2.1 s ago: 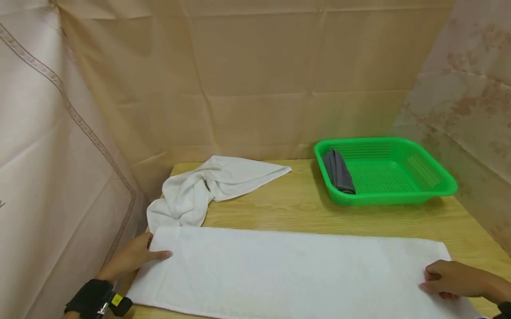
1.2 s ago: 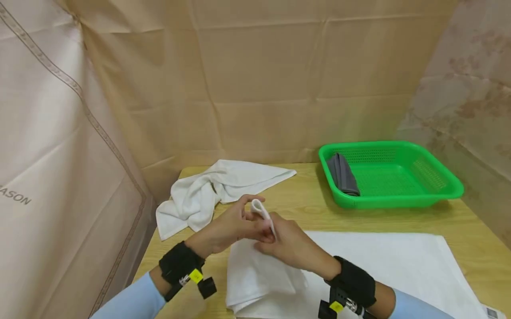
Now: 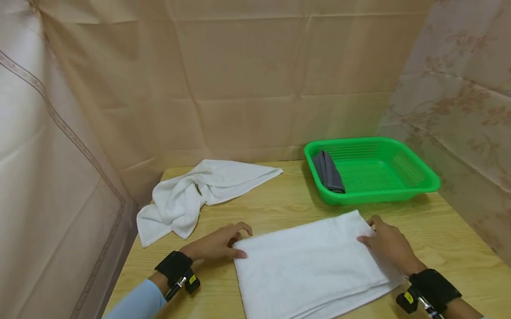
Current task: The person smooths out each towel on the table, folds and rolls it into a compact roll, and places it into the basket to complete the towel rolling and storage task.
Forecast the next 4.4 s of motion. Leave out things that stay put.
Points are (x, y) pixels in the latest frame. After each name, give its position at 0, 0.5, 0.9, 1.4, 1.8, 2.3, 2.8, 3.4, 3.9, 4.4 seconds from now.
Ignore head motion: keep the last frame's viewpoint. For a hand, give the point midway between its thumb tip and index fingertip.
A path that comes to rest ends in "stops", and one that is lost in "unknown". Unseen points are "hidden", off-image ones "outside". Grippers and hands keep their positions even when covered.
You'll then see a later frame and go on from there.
white towel: (313, 266) (277, 262) (287, 246) (283, 242) (283, 238) (282, 236) stops
left hand: (250, 247) (215, 280) (266, 302) (259, 309) (262, 292) (256, 283) (255, 286) (258, 267) (260, 274) (256, 268)
right hand: (363, 230) (310, 241) (288, 205) (313, 305) (316, 290) (316, 277) (316, 275) (316, 258) (314, 270) (317, 264)

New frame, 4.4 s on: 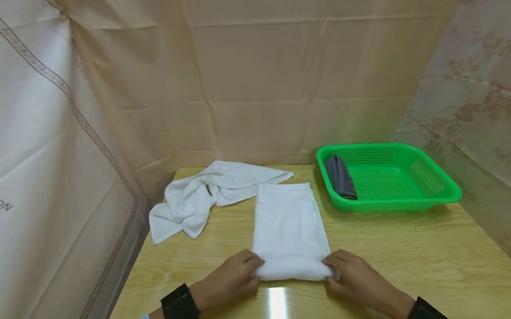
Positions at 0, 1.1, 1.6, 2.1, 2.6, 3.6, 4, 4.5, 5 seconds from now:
left hand: (262, 271) (260, 273) (260, 265) (260, 258) (257, 271) (258, 253) (258, 256) (259, 259) (256, 247)
right hand: (325, 271) (324, 273) (326, 268) (325, 259) (322, 271) (319, 248) (322, 264) (322, 260) (317, 250)

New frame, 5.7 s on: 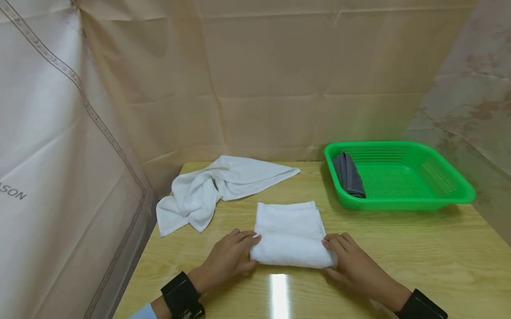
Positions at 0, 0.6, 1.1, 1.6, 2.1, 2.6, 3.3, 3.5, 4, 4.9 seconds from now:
left hand: (261, 250) (259, 251) (260, 246) (262, 253) (262, 240) (266, 247) (266, 245) (268, 243) (270, 242) (269, 237)
right hand: (323, 257) (321, 246) (321, 253) (323, 256) (320, 246) (319, 240) (314, 244) (311, 242) (293, 242) (293, 236)

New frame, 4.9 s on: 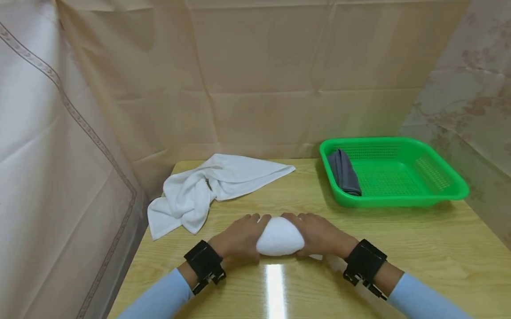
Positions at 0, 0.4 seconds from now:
white towel: (280, 237) (285, 217)
left hand: (265, 237) (271, 211)
right hand: (289, 236) (298, 216)

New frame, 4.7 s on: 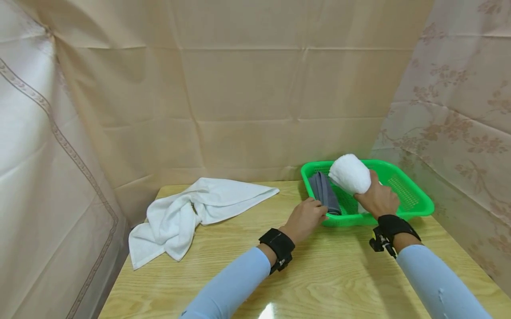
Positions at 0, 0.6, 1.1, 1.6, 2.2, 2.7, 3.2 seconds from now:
white towel: (351, 176) (351, 178) (351, 180) (350, 181) (348, 183) (343, 184) hidden
right hand: (363, 182) (362, 184) (361, 187) (362, 189) (360, 191) (354, 195) unknown

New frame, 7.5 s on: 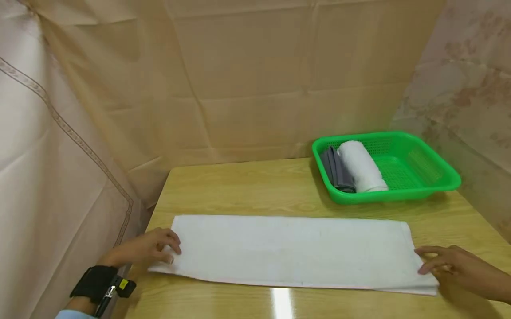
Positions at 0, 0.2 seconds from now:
left hand: (179, 253) (183, 227)
right hand: (427, 269) (411, 253)

